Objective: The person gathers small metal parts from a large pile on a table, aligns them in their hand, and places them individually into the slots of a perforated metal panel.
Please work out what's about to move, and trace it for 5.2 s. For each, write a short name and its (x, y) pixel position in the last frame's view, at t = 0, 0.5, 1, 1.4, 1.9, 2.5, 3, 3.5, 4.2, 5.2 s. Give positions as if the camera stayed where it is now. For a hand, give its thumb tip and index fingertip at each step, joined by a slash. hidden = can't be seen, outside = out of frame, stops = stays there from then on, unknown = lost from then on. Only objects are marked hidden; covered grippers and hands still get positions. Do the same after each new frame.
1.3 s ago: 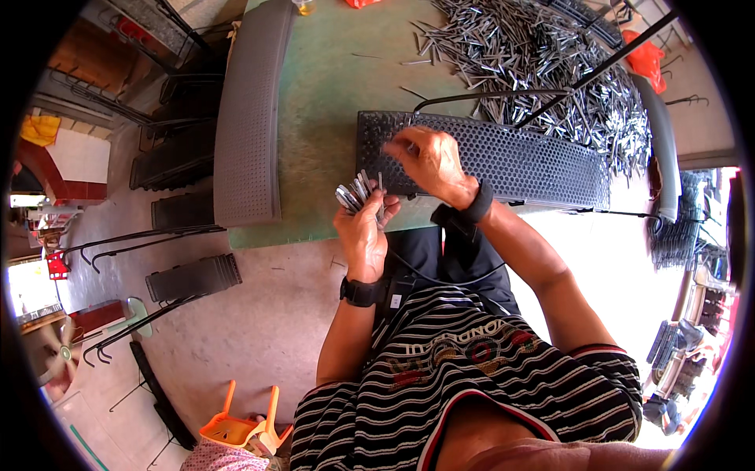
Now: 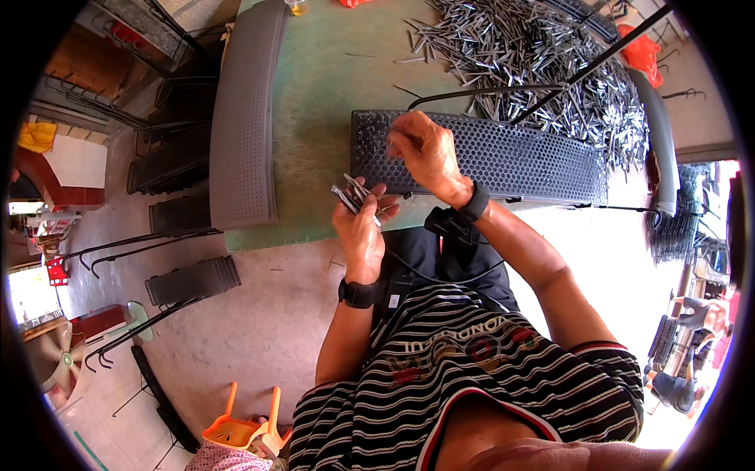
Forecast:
bunch of thin metal strips: (356, 198) (355, 197) (351, 201) (348, 202) (347, 202) (361, 194) (376, 180) stops
left hand: (374, 191)/(365, 180) (372, 196)/(372, 186) (365, 200)/(360, 188) (363, 199)/(361, 191) (363, 200)/(357, 190) (379, 190)/(377, 183) (391, 178)/(389, 171) (395, 179)/(389, 171) (391, 178)/(388, 170) (398, 172)/(395, 164)
right hand: (396, 135)/(396, 130) (382, 151)/(385, 150) (395, 133)/(397, 129) (385, 151)/(384, 147) (381, 146)/(383, 138) (386, 169)/(389, 164) (423, 115)/(426, 110) (404, 144)/(405, 145) (429, 107)/(430, 103) (415, 137)/(415, 145)

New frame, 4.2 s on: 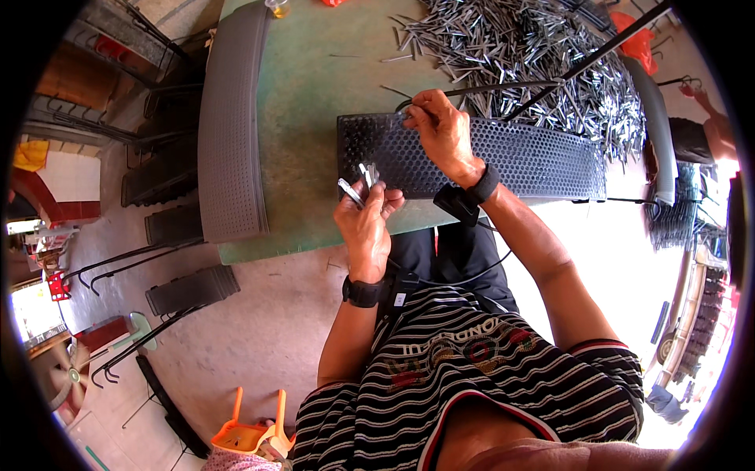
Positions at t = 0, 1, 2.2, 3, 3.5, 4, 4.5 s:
bunch of thin metal strips: (361, 188) (365, 184) (361, 187) (365, 184) (370, 181) (364, 184) (379, 179)
left hand: (379, 184)/(377, 175) (387, 177)/(383, 169) (378, 185)/(376, 180) (380, 180)/(380, 172) (387, 176)/(385, 165) (377, 178)/(377, 170) (393, 176)/(394, 167)
right hand: (416, 108)/(417, 104) (402, 141)/(403, 148) (406, 118)/(406, 116) (419, 107)/(420, 102) (408, 140)/(409, 139) (411, 118)/(412, 114) (423, 123)/(424, 120)

